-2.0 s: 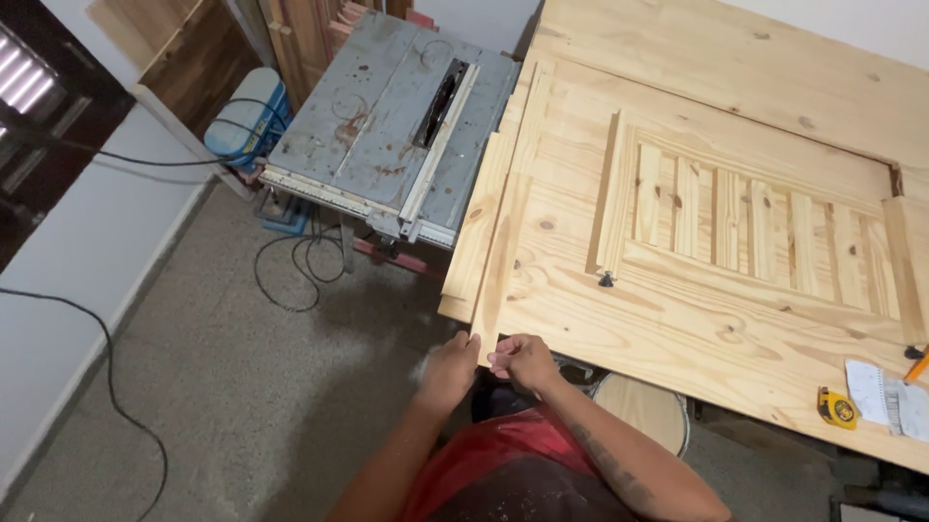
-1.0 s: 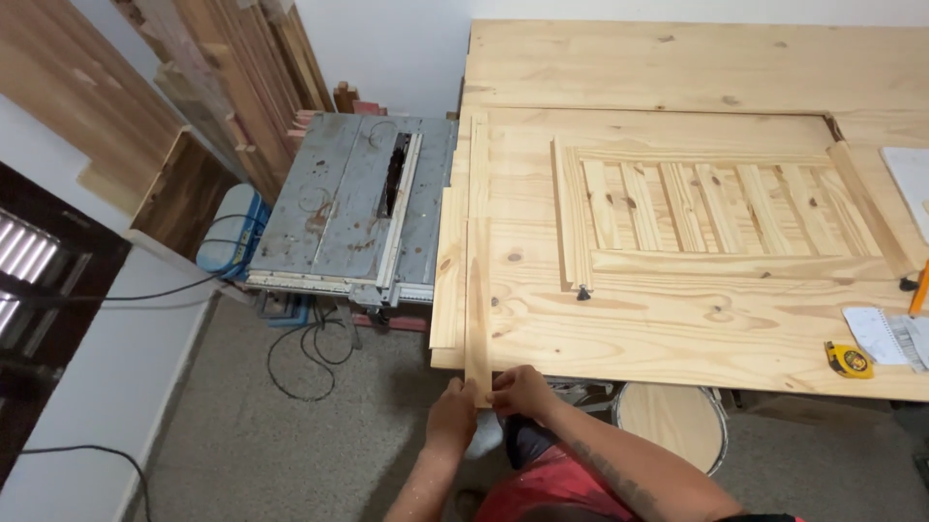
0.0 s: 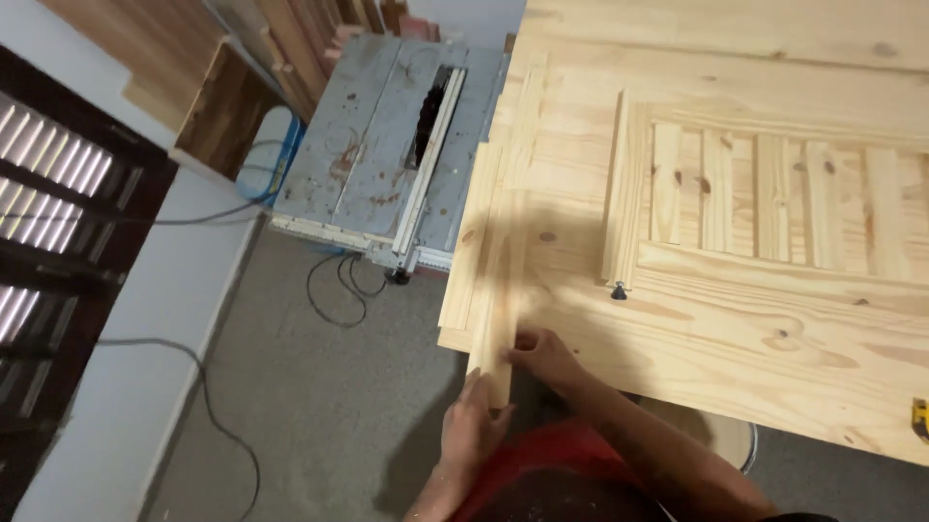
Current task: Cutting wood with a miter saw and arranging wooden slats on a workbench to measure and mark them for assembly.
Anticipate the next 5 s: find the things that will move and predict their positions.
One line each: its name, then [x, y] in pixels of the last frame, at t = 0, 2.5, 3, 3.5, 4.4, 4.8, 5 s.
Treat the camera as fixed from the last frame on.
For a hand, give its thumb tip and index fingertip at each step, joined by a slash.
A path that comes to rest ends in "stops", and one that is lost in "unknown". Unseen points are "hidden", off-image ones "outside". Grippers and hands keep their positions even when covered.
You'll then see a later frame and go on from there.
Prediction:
pine slat with large oval knot: [470, 236] outside outside outside outside outside outside
pine slat with reddish streak: [502, 297] hidden hidden hidden [555, 312] stops
left hand: [507, 411]/[491, 386] outside outside outside outside outside outside

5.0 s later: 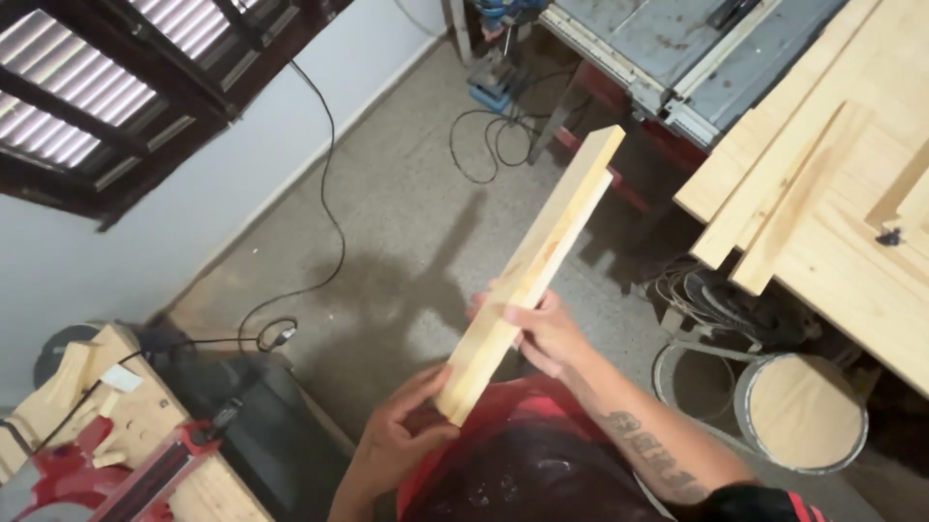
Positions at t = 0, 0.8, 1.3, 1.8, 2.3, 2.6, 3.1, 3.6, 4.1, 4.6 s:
pine slat with large oval knot: [531, 268] [577, 414] [801, 510] outside outside outside outside outside outside outside
shorter pine slat with small knot: [546, 281] [573, 466] outside hidden hidden hidden outside hidden hidden hidden
left hand: [457, 425]/[449, 370] [414, 465]/[440, 433] outside/[596, 473] outside/[803, 515] [864, 507]/[837, 488] [879, 455]/[862, 443] [884, 398]/[869, 392] [895, 386]/[877, 375] [920, 333]/[899, 323] [855, 298]/[836, 291]
right hand: [499, 310]/[489, 288] [541, 437]/[544, 395] outside/[734, 471] outside outside outside outside outside outside outside

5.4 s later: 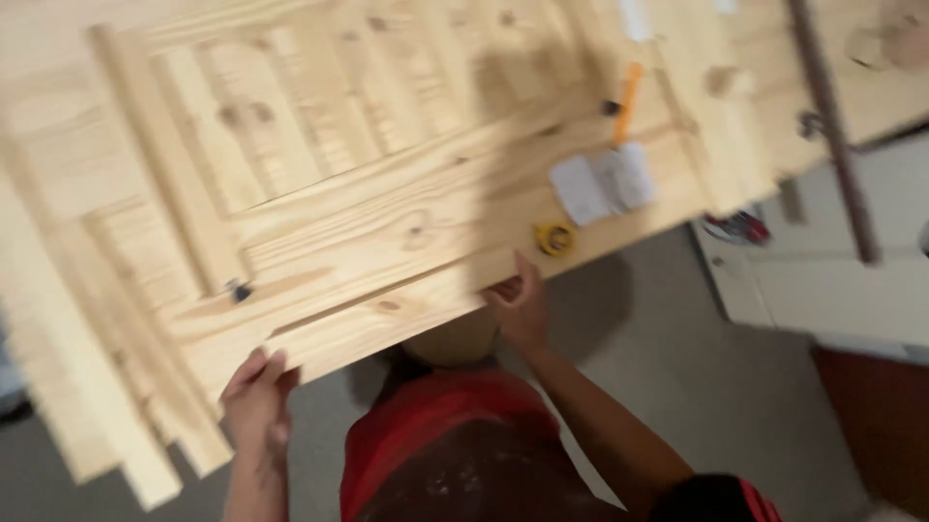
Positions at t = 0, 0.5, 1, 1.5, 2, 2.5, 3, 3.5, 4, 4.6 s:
pine slat with large oval knot: [395, 312] [396, 312] [395, 317] [393, 316] [403, 304] [419, 296] [401, 310] [402, 306] [404, 306] [416, 300]
small spiral notebook: [602, 183] [602, 183] [602, 183] [602, 183] [602, 183] [602, 183] [602, 183] [602, 183] [604, 182] [622, 186]
left hand: [282, 352]/[268, 351] [280, 349]/[272, 355] [280, 355]/[273, 353] [280, 353]/[273, 353] [278, 359]/[273, 355] [418, 318]/[407, 274] [400, 308]/[390, 290] [403, 310]/[394, 298] [403, 305]/[398, 295] [414, 311]/[401, 270]
right hand: [486, 292]/[516, 254] [488, 286]/[516, 250] [487, 286]/[513, 251] [485, 283]/[513, 250] [514, 278]/[515, 253] [561, 308]/[553, 301] [623, 283]/[614, 278] [679, 174]/[683, 169] [661, 184]/[674, 159] [691, 177]/[706, 166]

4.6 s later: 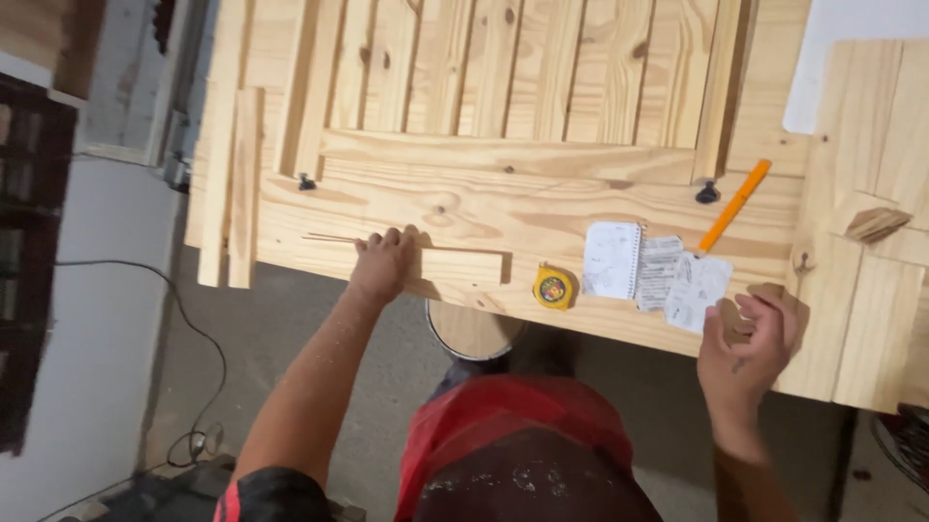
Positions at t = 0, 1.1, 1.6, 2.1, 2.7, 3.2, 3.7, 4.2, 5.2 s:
pine slat with large oval knot: [406, 264] [403, 254] [394, 260] [395, 259] [377, 264] [369, 252] [153, 112] [155, 267] [35, 227]
left hand: [398, 272]/[409, 233] [402, 265]/[410, 236] [395, 274]/[407, 238] [399, 263]/[407, 236] [380, 259]/[391, 246] [391, 272]/[387, 247] [204, 221]/[204, 158] [237, 300]/[232, 263] [126, 236]/[118, 205]
right hand: [715, 306]/[736, 303] [617, 319]/[621, 306] [553, 331]/[555, 319] [477, 359]/[479, 359] [403, 395]/[414, 376] [432, 419]/[443, 398] [423, 416]/[433, 399] [416, 383]/[431, 364] [395, 279]/[395, 242]

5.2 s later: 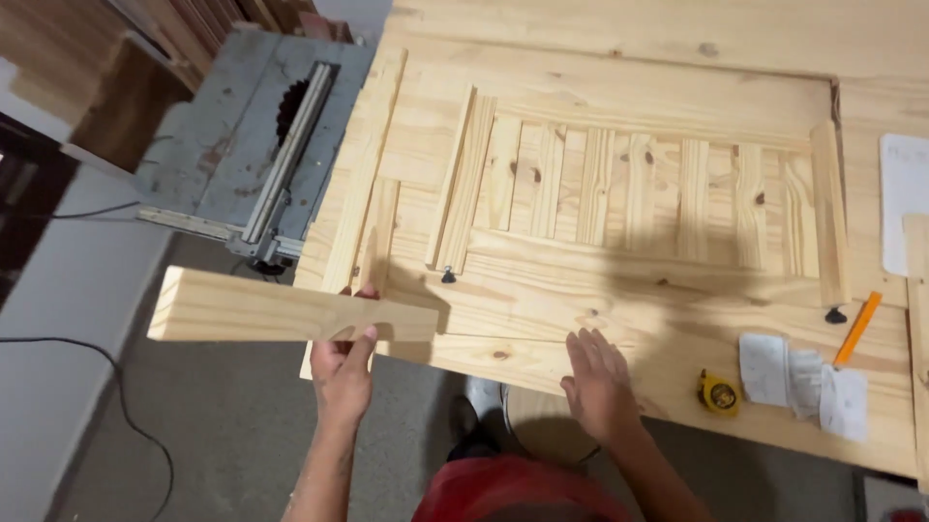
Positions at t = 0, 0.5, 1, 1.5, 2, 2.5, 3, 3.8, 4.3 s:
pine slat with large oval knot: [298, 313] [314, 283] [298, 283] [461, 366] [490, 366] [523, 364] [531, 369] stops
shorter pine slat with small knot: [515, 357] [514, 359] [539, 299] [544, 337] [559, 322] [573, 336] stops
yellow tape measure: [718, 394] [718, 394] [718, 394] [718, 394] [718, 394] [711, 393] [625, 419] [712, 438] [715, 447]
left hand: [372, 327]/[358, 291] [349, 308]/[339, 271] [348, 316]/[346, 289] [465, 379]/[465, 368] [504, 374]/[497, 378] [544, 367]/[533, 382] [635, 421]/[627, 398] [530, 318]/[537, 301] [505, 329]/[519, 302]
right hand: [568, 382]/[571, 343] [573, 377]/[571, 351] [550, 371]/[589, 351] [577, 390]/[598, 356] [595, 369]/[609, 332] [698, 408]/[716, 372] [628, 436]/[632, 397] [706, 429]/[700, 439] [707, 436]/[699, 449]

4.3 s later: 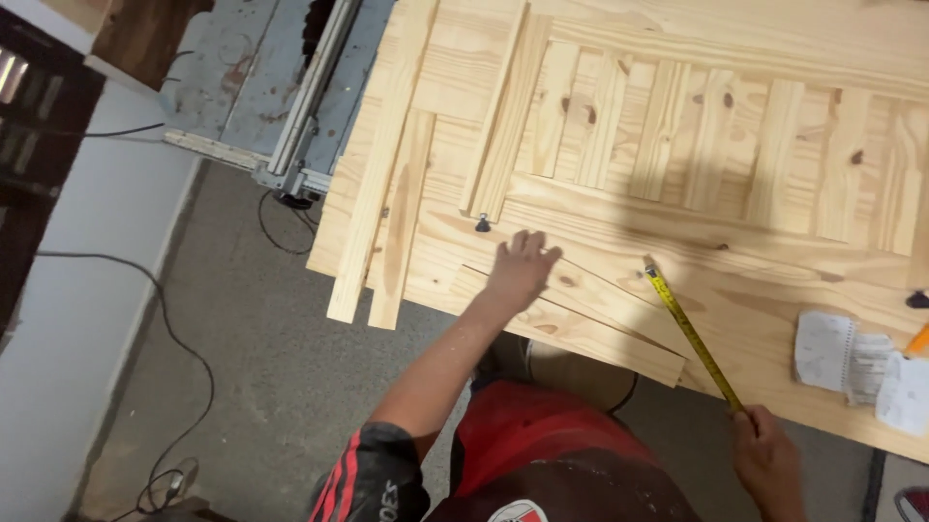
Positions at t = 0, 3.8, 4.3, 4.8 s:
pine slat with reddish streak: [402, 218] [426, 108] [412, 101] [439, 94]
left hand: [536, 283]/[553, 255] [442, 147]/[449, 125] [429, 142]/[438, 122] [453, 146]/[452, 121]

